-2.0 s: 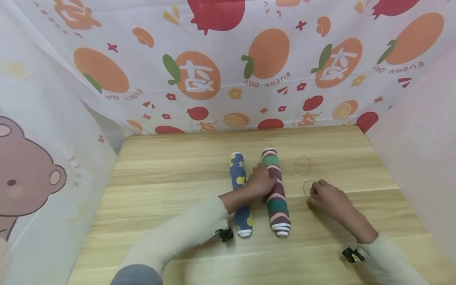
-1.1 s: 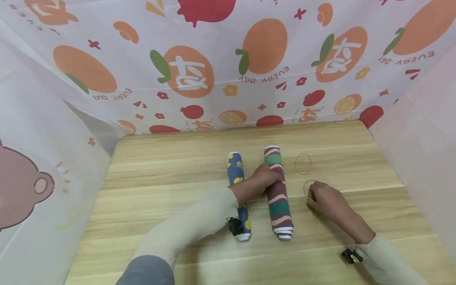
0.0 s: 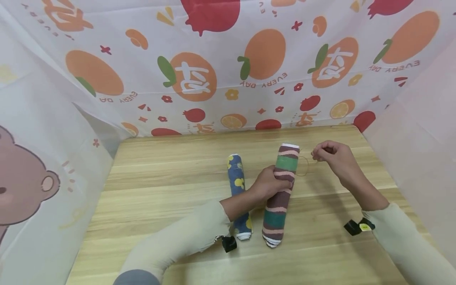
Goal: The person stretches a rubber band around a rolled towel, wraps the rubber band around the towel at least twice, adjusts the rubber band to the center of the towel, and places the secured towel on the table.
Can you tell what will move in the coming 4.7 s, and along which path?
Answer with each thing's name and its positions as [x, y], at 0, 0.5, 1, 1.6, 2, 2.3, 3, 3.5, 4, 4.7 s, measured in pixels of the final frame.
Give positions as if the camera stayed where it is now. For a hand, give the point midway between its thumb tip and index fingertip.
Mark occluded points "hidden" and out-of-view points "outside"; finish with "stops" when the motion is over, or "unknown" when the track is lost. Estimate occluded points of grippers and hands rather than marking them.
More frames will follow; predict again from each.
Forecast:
rolled purple and green striped towel: [281, 196] [282, 198] [278, 192] [276, 189] [277, 190] [277, 191] [272, 189] [268, 185] [270, 186] [281, 164]
thin tan rubber band: [311, 158] [295, 142] [294, 148] [287, 152] [285, 154] [287, 157] [290, 157] [277, 154] [278, 155] [327, 147]
left hand: [279, 179] [280, 177] [277, 170] [275, 165] [275, 166] [275, 160] [271, 157] [263, 152] [263, 152] [291, 151]
right hand: [303, 150] [289, 145] [292, 147] [289, 155] [284, 156] [283, 159] [286, 157] [307, 234] unknown

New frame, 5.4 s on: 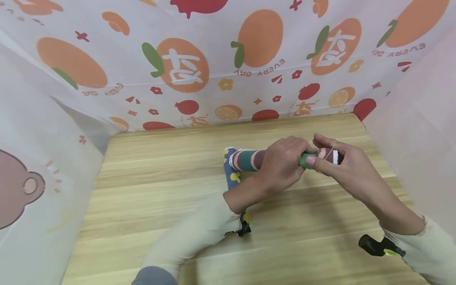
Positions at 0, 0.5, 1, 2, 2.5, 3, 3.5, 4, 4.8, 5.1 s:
rolled purple and green striped towel: [280, 160] [293, 168] [283, 162] [247, 150] [261, 153] [266, 159] [249, 163] [259, 168] [275, 172] [280, 173]
thin tan rubber band: [328, 154] [331, 147] [303, 139] [254, 124] [317, 159] [299, 139] [289, 158] [294, 156] [286, 144] [291, 142]
left hand: [301, 155] [306, 167] [283, 138] [238, 114] [245, 119] [266, 133] [277, 164] [277, 166] [271, 139] [278, 138]
right hand: [301, 149] [312, 137] unknown

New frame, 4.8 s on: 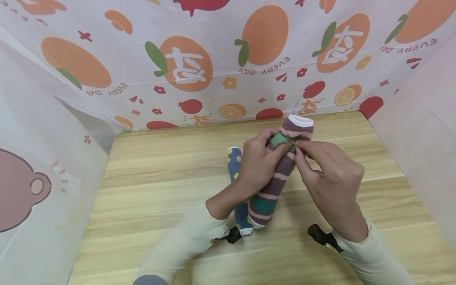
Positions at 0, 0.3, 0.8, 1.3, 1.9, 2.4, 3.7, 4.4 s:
rolled purple and green striped towel: [280, 173] [285, 173] [280, 174] [290, 169] [284, 161] [280, 170] [283, 168] [272, 175]
thin tan rubber band: [292, 143] [297, 142] [292, 139] [297, 140] [293, 142] [286, 138] [290, 142] [276, 146]
left hand: [276, 138] [283, 138] [276, 135] [277, 138] [276, 126] [274, 122] [277, 125] [270, 130]
right hand: [285, 145] [293, 146] [302, 148] [291, 142] [283, 141] [277, 143] [279, 139] [270, 149]

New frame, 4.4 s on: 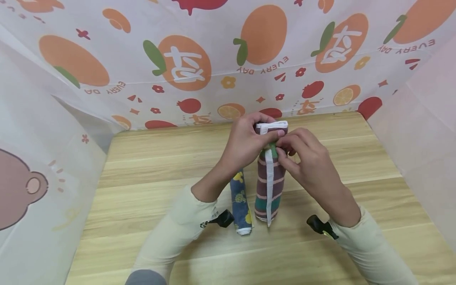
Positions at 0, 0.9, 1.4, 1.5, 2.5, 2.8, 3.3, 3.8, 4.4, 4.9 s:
rolled purple and green striped towel: [270, 174] [259, 173] [273, 164] [272, 170] [259, 166] [261, 169] [283, 166] [276, 162] [265, 161] [261, 158]
thin tan rubber band: [274, 146] [263, 160] [282, 152] [281, 152] [261, 158] [263, 160] [286, 148] [277, 146] [268, 152] [265, 152]
left hand: [268, 129] [264, 120] [272, 123] [272, 125] [264, 119] [260, 112] [272, 125] [269, 128] [259, 124] [254, 112]
right hand: [268, 149] [262, 169] [279, 152] [277, 152] [254, 164] [259, 171] [279, 146] [272, 148] [262, 155] [261, 155]

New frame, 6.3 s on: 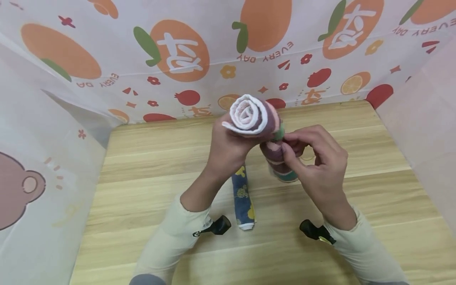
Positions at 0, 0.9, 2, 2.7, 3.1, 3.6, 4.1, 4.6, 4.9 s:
rolled purple and green striped towel: [271, 147] [271, 152] [261, 162] [261, 162] [256, 164] [274, 160] [265, 154] [257, 160] [258, 158]
thin tan rubber band: [278, 142] [278, 149] [265, 160] [267, 157] [260, 161] [277, 154] [271, 148] [267, 153] [260, 162]
right hand: [274, 141] [274, 148] [263, 175] [260, 158] [255, 165] [274, 154] [267, 147] [262, 161] [263, 167]

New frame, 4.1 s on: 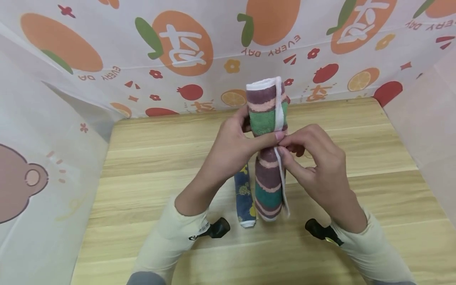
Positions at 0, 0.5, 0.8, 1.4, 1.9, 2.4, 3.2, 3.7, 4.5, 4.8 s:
rolled purple and green striped towel: [269, 153] [260, 158] [262, 157] [270, 153] [266, 157] [264, 155] [268, 149] [265, 154] [266, 157] [270, 153]
thin tan rubber band: [276, 146] [271, 152] [263, 161] [280, 151] [269, 155] [264, 160] [272, 145] [270, 153] [265, 160] [271, 159]
left hand: [267, 122] [264, 119] [260, 114] [264, 130] [265, 129] [261, 119] [259, 126] [257, 127] [259, 123] [259, 121]
right hand: [271, 146] [265, 160] [266, 166] [276, 147] [262, 158] [265, 166] [267, 148] [262, 155] [263, 175] [272, 161]

